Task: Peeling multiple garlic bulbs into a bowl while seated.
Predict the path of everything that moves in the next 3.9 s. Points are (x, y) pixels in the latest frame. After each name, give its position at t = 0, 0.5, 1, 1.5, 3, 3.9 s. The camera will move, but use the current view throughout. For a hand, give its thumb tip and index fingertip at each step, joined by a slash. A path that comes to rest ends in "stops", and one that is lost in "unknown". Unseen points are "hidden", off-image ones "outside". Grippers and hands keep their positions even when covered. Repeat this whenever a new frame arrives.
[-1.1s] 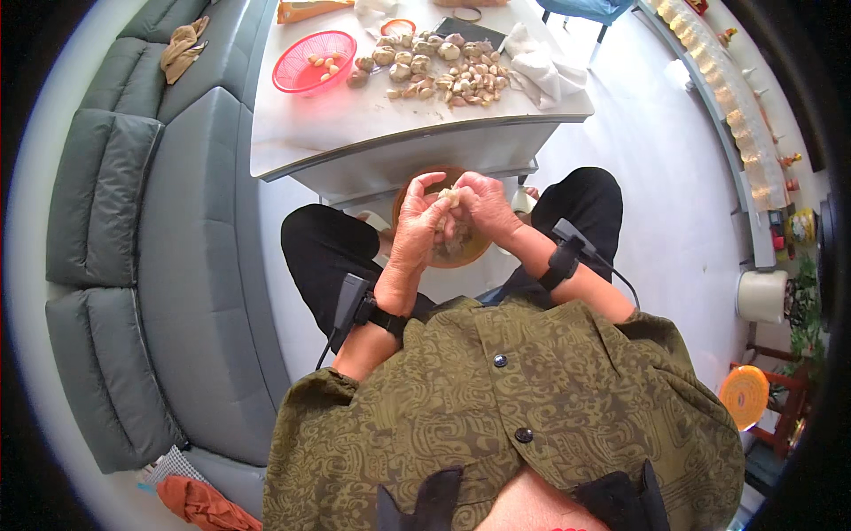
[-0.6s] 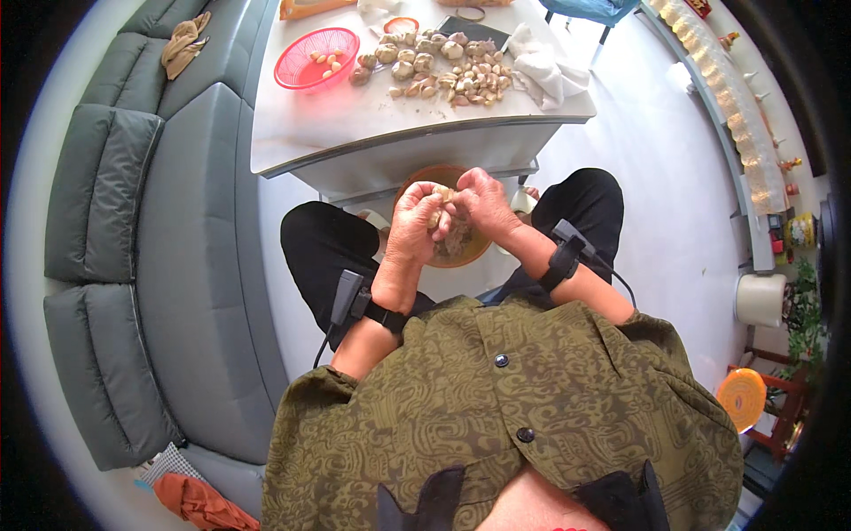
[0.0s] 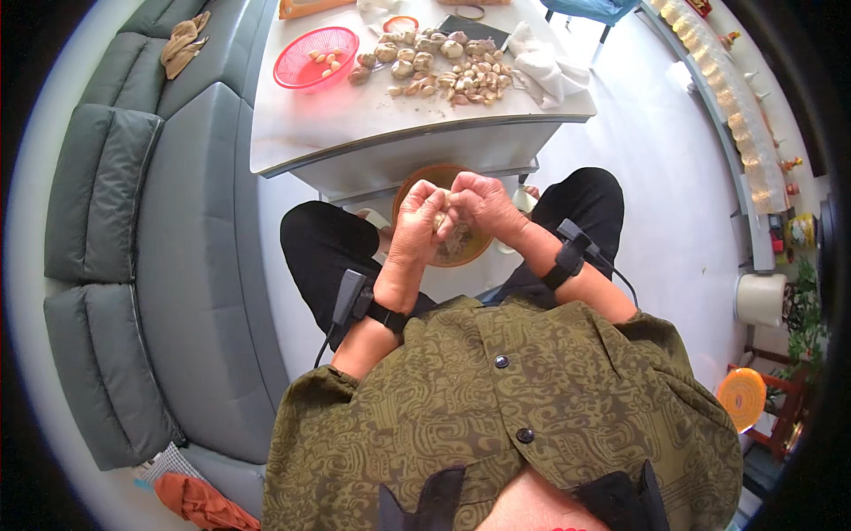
garlic clove: (447, 199) (442, 199) (444, 202) (447, 205) (490, 144) hidden
left hand: (440, 190)/(443, 194) (444, 195)/(441, 200) (447, 211)/(439, 213) (445, 194)/(438, 203) (439, 200)/(437, 206) (441, 206)/(442, 205)
right hand: (453, 196)/(455, 201) (444, 200)/(451, 204) (443, 217)/(456, 212) (453, 195)/(461, 193) (497, 137)/(498, 144) (497, 60)/(497, 57)

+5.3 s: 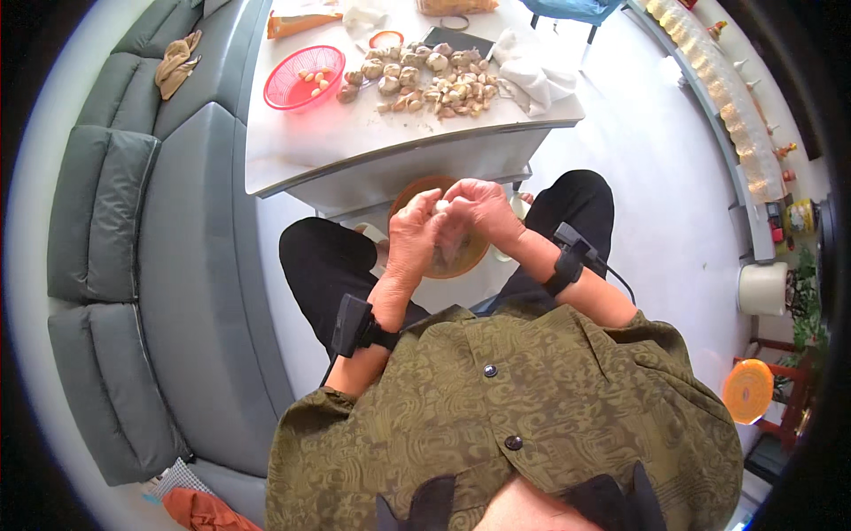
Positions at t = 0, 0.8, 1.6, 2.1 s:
partial garlic bulb: (441, 206) (444, 224) (442, 233) hidden
left hand: (442, 212)/(439, 195) (446, 223)/(440, 223) (444, 222)/(441, 232) (444, 231)/(442, 231)
right hand: (446, 204)/(444, 205) (451, 222)/(449, 219) (447, 224)/(452, 222) (442, 239)/(447, 232)

